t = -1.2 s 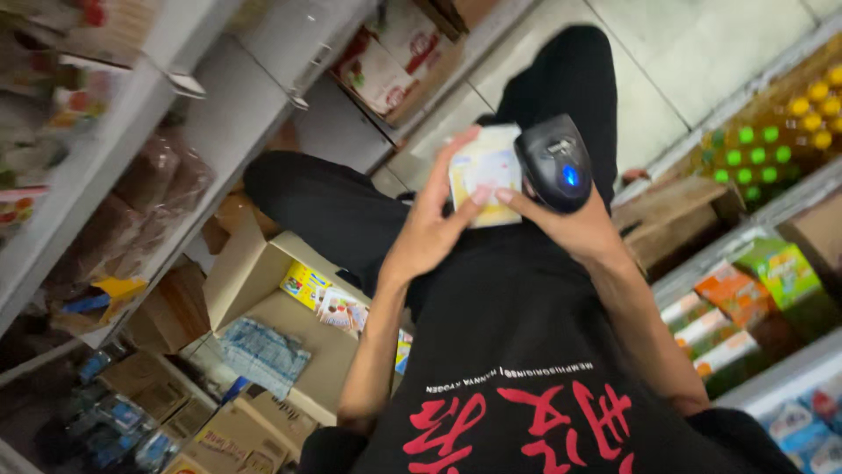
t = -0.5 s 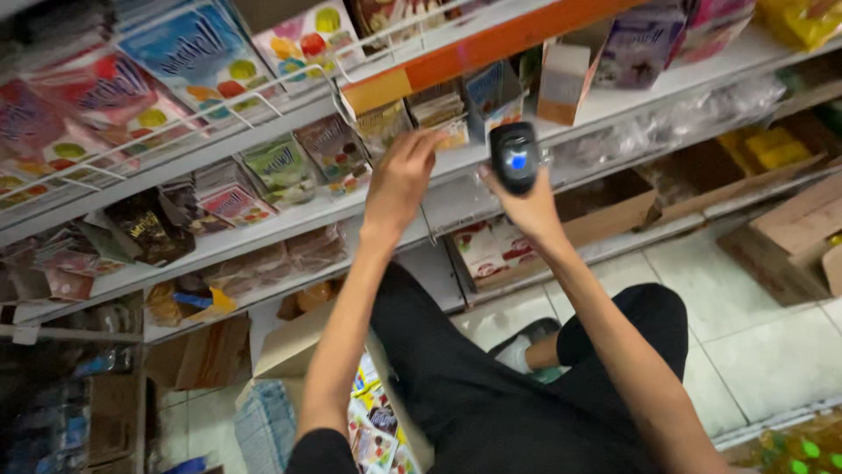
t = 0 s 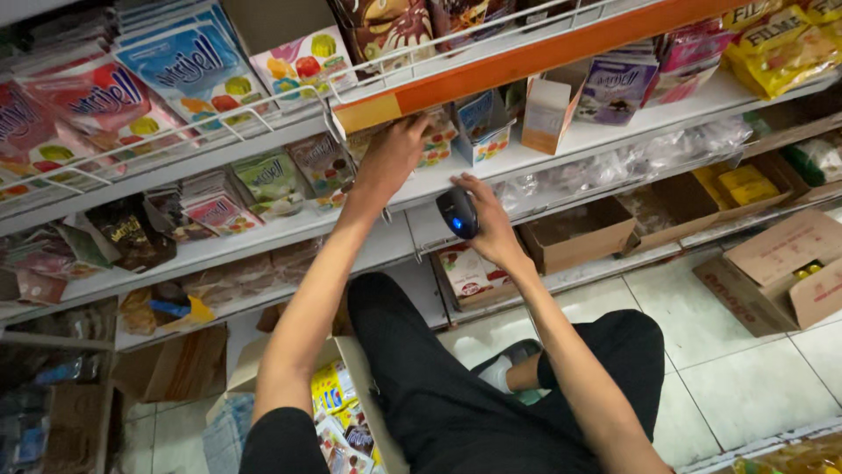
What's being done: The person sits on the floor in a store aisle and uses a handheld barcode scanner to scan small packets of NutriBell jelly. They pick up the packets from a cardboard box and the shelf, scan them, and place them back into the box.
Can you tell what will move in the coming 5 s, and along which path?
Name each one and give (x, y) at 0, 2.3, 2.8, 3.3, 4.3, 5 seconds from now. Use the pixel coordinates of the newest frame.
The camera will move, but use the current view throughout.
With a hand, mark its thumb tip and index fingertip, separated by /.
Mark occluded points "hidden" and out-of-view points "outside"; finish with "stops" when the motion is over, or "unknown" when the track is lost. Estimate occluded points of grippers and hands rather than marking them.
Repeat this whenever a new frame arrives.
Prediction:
black barcode scanner: (458, 212) (453, 259) (402, 311) (406, 305) (437, 282) (431, 300)
brown Nutrijell packets: hidden (336, 381) (336, 381) (336, 381) (379, 365) (373, 356)
left hand: (415, 139)/(426, 112) (422, 307)/(405, 285) (349, 350)/(329, 338) (368, 412)/(357, 405) (401, 428)/(393, 388) (392, 367)/(385, 352)
right hand: (458, 223)/(451, 189) (446, 272)/(448, 259) (394, 329)/(403, 344) (399, 323)/(405, 333) (429, 300)/(433, 309) (418, 324)/(424, 325)

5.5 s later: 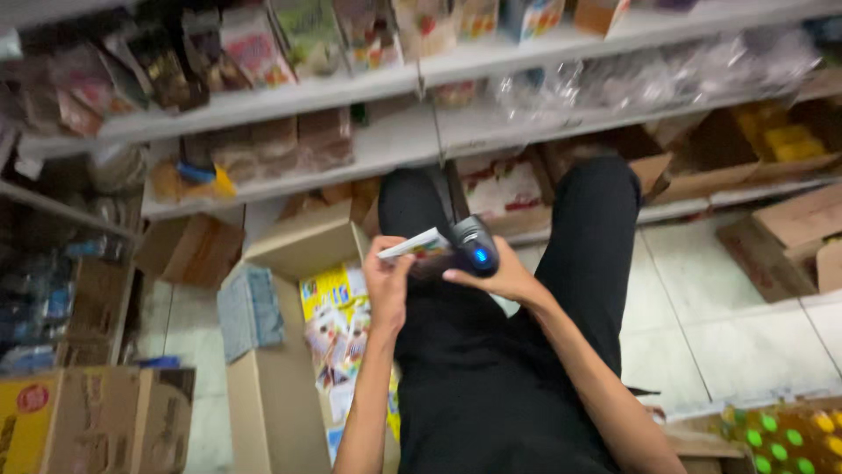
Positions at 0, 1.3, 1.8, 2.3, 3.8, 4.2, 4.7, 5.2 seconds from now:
black barcode scanner: (475, 248) (492, 221) (484, 219) (484, 222) (524, 209) (514, 212) (535, 203) (557, 166)
brown Nutrijell packets: (412, 244) (439, 222) (455, 234) (467, 232) (491, 180) (491, 178) (495, 203) (502, 162)
left hand: (414, 252)/(405, 249) (416, 210)/(415, 229) (457, 222)/(447, 230) (470, 235)/(464, 234) (483, 194)/(475, 164) (482, 196)/(479, 164) (487, 186)/(484, 164) (403, 76)/(394, 26)
right hand: (449, 275)/(454, 245) (468, 223)/(485, 227) (465, 225)/(470, 229) (464, 228)/(465, 232) (505, 223)/(516, 221) (494, 231)/(501, 228) (507, 218)/(534, 190) (513, 181)/(525, 158)

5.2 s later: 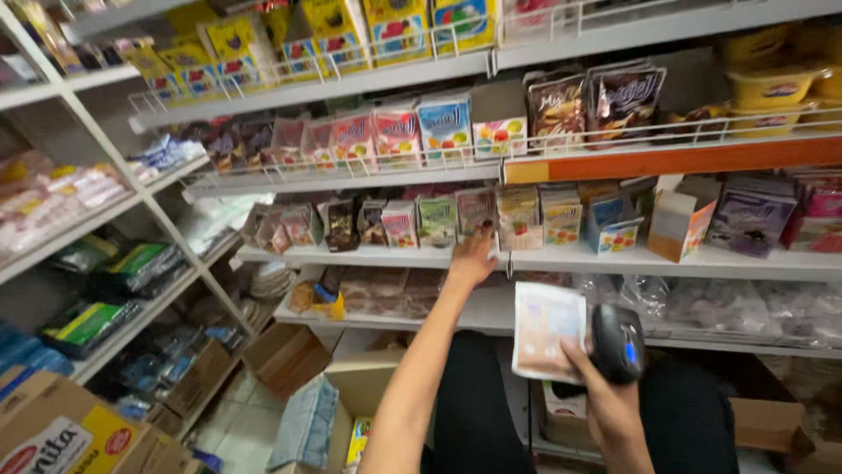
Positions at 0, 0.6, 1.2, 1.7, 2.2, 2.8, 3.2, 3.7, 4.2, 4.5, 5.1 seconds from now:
black barcode scanner: (614, 344) (696, 357) (705, 390) (669, 447) outside (661, 441) (644, 440) outside outside outside outside
brown Nutrijell display box: (476, 217) (482, 234) (500, 370) (509, 454) (504, 459) (504, 459) (504, 459) outside outside outside outside
brown Nutrijell packets: (549, 330) (612, 347) (613, 380) (593, 440) (579, 450) (551, 428) (512, 429) outside outside outside hidden
left hand: (495, 255)/(490, 223) (496, 267)/(481, 242) (540, 437)/(526, 410) outside (541, 429)/(534, 417) (541, 453)/(547, 430) (504, 427)/(499, 391) outside/(510, 444) outside/(527, 439) (479, 454)/(460, 420) outside/(463, 471)
right hand: (568, 351)/(584, 332) (634, 364)/(661, 358) (637, 391)/(666, 395) (616, 466)/(637, 457) outside/(629, 469) (627, 455)/(627, 449) (601, 454)/(609, 457) outside/(548, 463) outside outside outside/(502, 471)

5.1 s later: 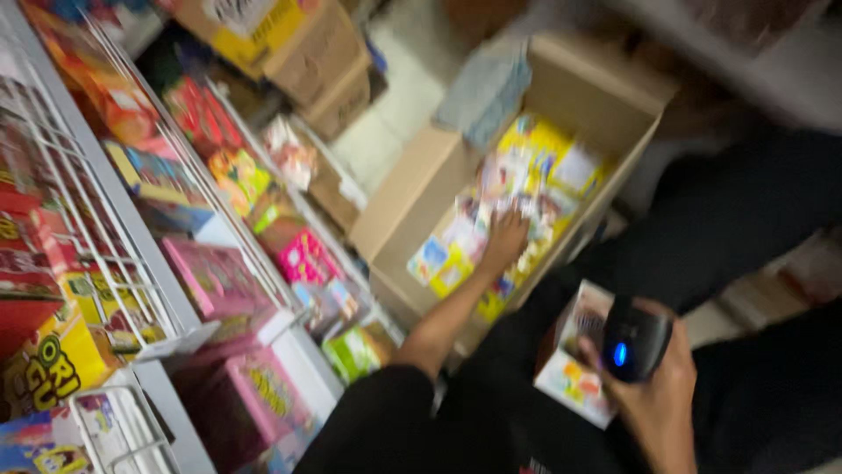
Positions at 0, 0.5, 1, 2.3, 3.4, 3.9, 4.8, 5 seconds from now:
black barcode scanner: (634, 340) (624, 339) (727, 420) (689, 458) outside outside outside (755, 399)
brown Nutrijell display box: (579, 355) (568, 355) (638, 390) (638, 390) (638, 390) (638, 390) (650, 392) (605, 387)
brown Nutrijell packets: hidden (539, 191) (700, 320) (690, 302) (700, 371) (721, 385) (729, 362) (674, 356)
left hand: (527, 235)/(530, 215) (539, 183)/(526, 162) (692, 302)/(692, 266) (674, 265)/(636, 264) (681, 344)/(632, 332) (693, 361)/(708, 355) (654, 389)/(721, 306) (617, 400)/(645, 289)
right hand: (585, 343)/(631, 310) (576, 339)/(615, 315) (685, 369)/(750, 387) (659, 467)/(679, 463) (738, 443)/(755, 419) (775, 463)/(751, 450) (742, 400)/(780, 419) (687, 381)/(715, 374)

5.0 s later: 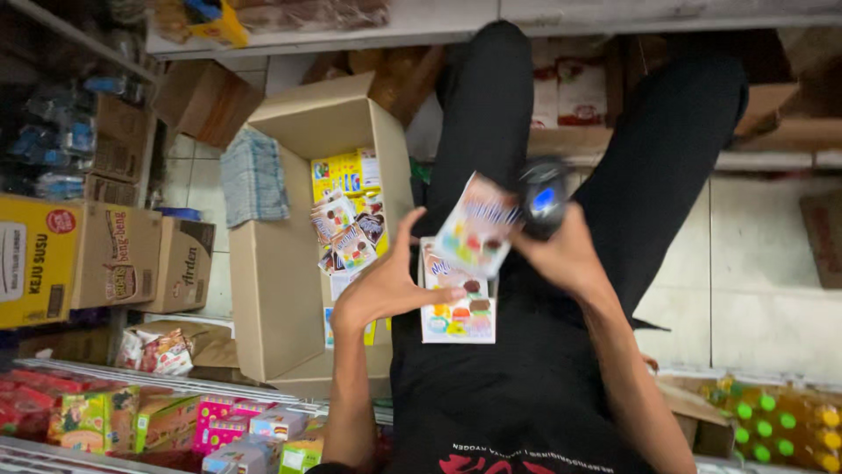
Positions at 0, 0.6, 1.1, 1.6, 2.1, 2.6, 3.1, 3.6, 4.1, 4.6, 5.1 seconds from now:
black barcode scanner: (541, 196) (473, 242) (425, 300) (429, 263) (545, 210) (616, 180) (600, 197) (621, 199) (576, 243) (546, 270) (599, 199)
brown Nutrijell display box: (458, 295) (441, 281) (435, 242) (408, 251) (467, 269) stops
brown Nutrijell packets: (479, 225) (433, 261) hidden hidden hidden hidden hidden hidden hidden hidden hidden
brown Nutrijell packets: hidden hidden hidden (285, 227) (452, 204) (500, 202) (454, 196) (362, 195) (399, 160) (453, 151) (505, 188)
left hand: (462, 299)/(419, 208) (397, 247)/(394, 204) (380, 255)/(332, 231) (303, 224)/(280, 217) (457, 194)/(428, 161) (462, 199)/(449, 166) (406, 196)/(377, 180) (333, 173)/(312, 174) (377, 138)/(371, 134) (469, 144)/(438, 143) (501, 181)/(469, 173)
right hand: (501, 231)/(510, 208) (487, 272)/(465, 234) (422, 275)/(395, 271) (399, 241)/(391, 234) (490, 222)/(506, 202) (542, 193)/(568, 194) (538, 202)/(554, 210) (563, 204)/(583, 216) (531, 261)/(560, 263) (558, 301)/(559, 279) (549, 229)/(563, 188)

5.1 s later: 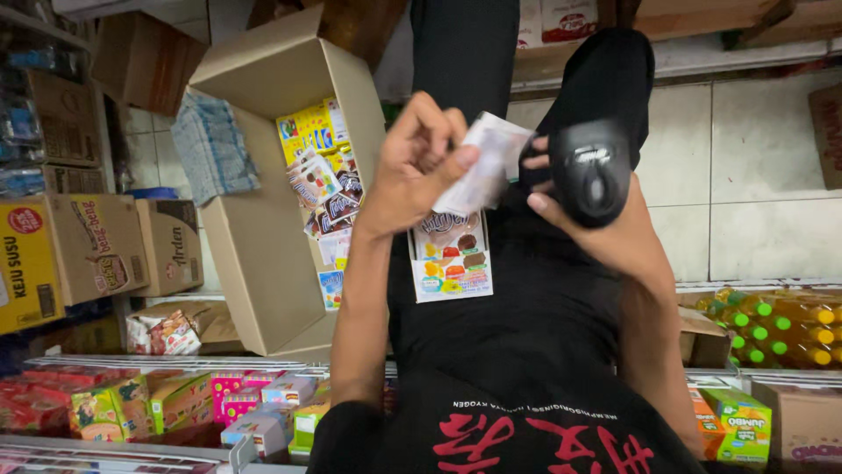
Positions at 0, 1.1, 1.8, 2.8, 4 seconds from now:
black barcode scanner: (589, 171) (507, 144) (428, 179) (486, 201) (460, 221)
brown Nutrijell display box: (450, 253) (450, 253) (450, 253) (407, 244) (390, 245)
brown Nutrijell packets: (482, 163) (439, 210) (442, 231) (445, 221) (433, 240)
brown Nutrijell packets: (313, 180) (313, 180) (313, 180) (329, 159) (383, 228)
left hand: (476, 155)/(440, 147) (449, 240)/(452, 207) (449, 253)/(453, 228) (355, 161)/(328, 142) (389, 237)/(377, 219)
right hand: (533, 207)/(549, 160) (472, 178)/(469, 177) (445, 213)/(440, 181) (484, 234)/(470, 194) (440, 289)/(450, 215)

